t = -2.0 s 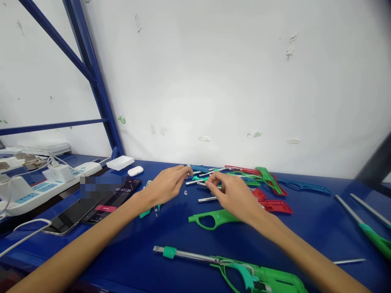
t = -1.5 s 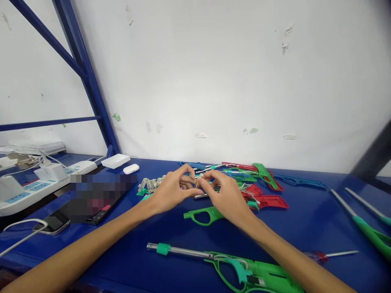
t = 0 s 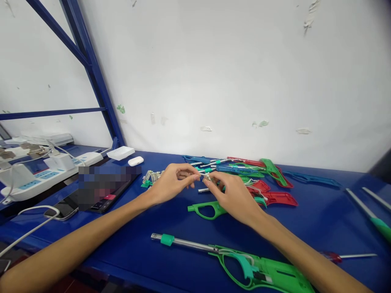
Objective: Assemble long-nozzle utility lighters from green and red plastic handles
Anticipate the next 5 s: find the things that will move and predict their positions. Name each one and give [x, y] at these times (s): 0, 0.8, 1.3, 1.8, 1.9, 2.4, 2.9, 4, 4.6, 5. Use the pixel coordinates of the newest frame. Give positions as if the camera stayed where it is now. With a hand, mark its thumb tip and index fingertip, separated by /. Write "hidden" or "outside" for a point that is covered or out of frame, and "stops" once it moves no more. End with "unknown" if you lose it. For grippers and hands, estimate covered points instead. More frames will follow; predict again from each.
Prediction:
clear plastic fuel tank: [211, 179] [212, 177] [206, 179] [206, 184] [205, 185] [204, 188] [203, 187] [282, 216] [306, 261] [309, 256]
open green lighter body with metal nozzle: [236, 258] [236, 258] [236, 258] [236, 258] [236, 258] [236, 258] [236, 258] [236, 258] [264, 271] [293, 281]
left hand: [201, 178]/[201, 175] [199, 178]/[200, 174] [203, 179]/[203, 178] [205, 184]/[205, 185] [205, 186]/[206, 186] [205, 188]/[206, 186] [205, 188]/[206, 185] [218, 209]/[223, 214] [242, 257]/[250, 265] [264, 279]/[277, 286]
right hand: [203, 183]/[205, 181] [211, 184]/[211, 177] [207, 187]/[206, 180] [209, 185]/[203, 180] [212, 185]/[202, 181] [207, 192]/[204, 185] [207, 194]/[205, 186] [270, 215]/[260, 209] [308, 266]/[289, 249] [316, 260]/[294, 249]

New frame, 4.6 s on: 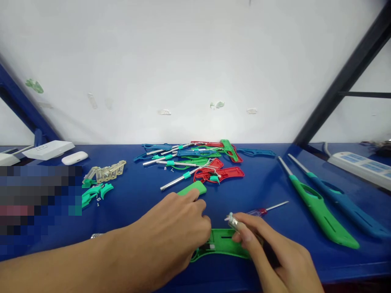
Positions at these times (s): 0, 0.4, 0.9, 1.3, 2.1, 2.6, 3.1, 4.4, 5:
clear plastic fuel tank: [239, 225] [241, 221] [240, 221] [240, 222] [233, 234] [229, 235] [217, 232] [215, 236] [215, 236]
open green lighter body with metal nozzle: [211, 243] [231, 244] [231, 245] [226, 244] [204, 246] [202, 247] [202, 247] [197, 251] [194, 251]
left hand: [191, 237]/[197, 243] [206, 252]/[215, 255] [211, 252]/[216, 262] [197, 256]/[203, 249] [195, 230]/[199, 234] [197, 229]/[200, 237] [202, 230]/[196, 242] [196, 229]/[199, 241] [196, 230]/[198, 242]
right hand: [240, 230]/[229, 219] [244, 224]/[232, 218] [243, 225]/[232, 220] [242, 227]/[232, 220] [222, 232]/[217, 230] [220, 232]/[215, 231] [222, 238]/[211, 230] [224, 244]/[211, 236] [224, 242]/[213, 233]

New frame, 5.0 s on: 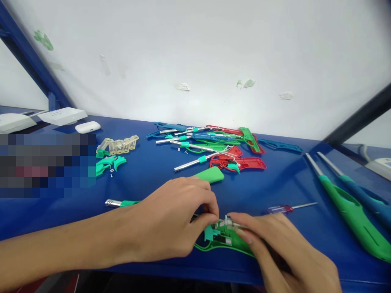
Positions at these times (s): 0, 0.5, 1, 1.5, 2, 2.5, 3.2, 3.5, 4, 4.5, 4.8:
open green lighter body with metal nozzle: [209, 235] [209, 238] [209, 238] [217, 236] [207, 230] stops
left hand: [214, 215]/[215, 227] [212, 214]/[213, 229] [212, 214]/[214, 229] [223, 237]/[221, 221] [215, 242]/[226, 231] [215, 244]/[221, 233] [214, 239]/[223, 233] [215, 243]/[222, 236] [214, 242]/[222, 233] [203, 232]/[216, 224] [201, 232]/[213, 230]

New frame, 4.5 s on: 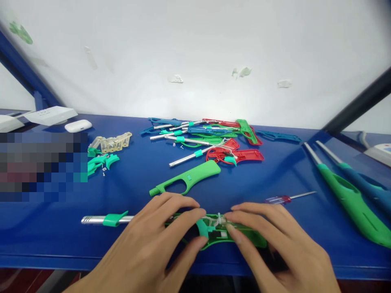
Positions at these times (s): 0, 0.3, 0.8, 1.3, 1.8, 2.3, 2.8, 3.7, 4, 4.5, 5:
left hand: [198, 228]/[211, 219] [196, 228]/[207, 225] [197, 229]/[207, 224] [198, 230]/[210, 227] [197, 230]/[210, 225] [200, 232]/[220, 221] [210, 234]/[226, 230] [211, 236]/[228, 224] [213, 235]/[230, 227] [212, 236]/[224, 231] [212, 235]/[223, 232]
right hand: [236, 229]/[229, 221] [237, 230]/[230, 222] [237, 228]/[229, 219] [238, 227]/[231, 222] [240, 222]/[233, 223] [242, 223]/[234, 226] [244, 224]/[235, 226] [239, 226]/[233, 226] [240, 228]/[233, 226] [241, 227]/[233, 225] [250, 227]/[234, 226]

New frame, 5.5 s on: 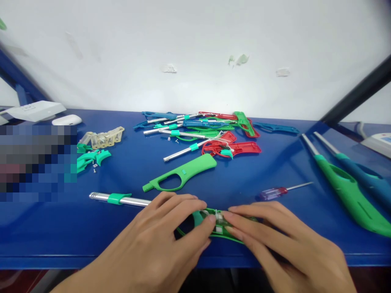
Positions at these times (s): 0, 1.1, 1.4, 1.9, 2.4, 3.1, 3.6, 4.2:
clear plastic fuel tank: [227, 219] [235, 222] [236, 222] [238, 223] [241, 224] [227, 226] stops
open green lighter body with metal nozzle: [200, 219] [209, 228] [208, 228] [209, 226] [203, 226] [193, 223] stops
green handle cover half: [185, 173] [185, 173] [185, 173] [185, 173] [185, 173] [185, 173] [184, 173] [194, 178]
left hand: [201, 227]/[216, 229] [207, 208]/[204, 214] [205, 209]/[201, 218] [205, 209]/[202, 215] [174, 212]/[202, 224] [122, 171]/[146, 164] [123, 189]/[144, 174] [153, 181]/[166, 173]
right hand: [243, 228]/[225, 221] [237, 239]/[235, 220] [242, 241]/[237, 217] [239, 239]/[235, 212] [240, 234]/[235, 214] [206, 186]/[183, 168] [221, 179]/[179, 172] [212, 188]/[204, 177]

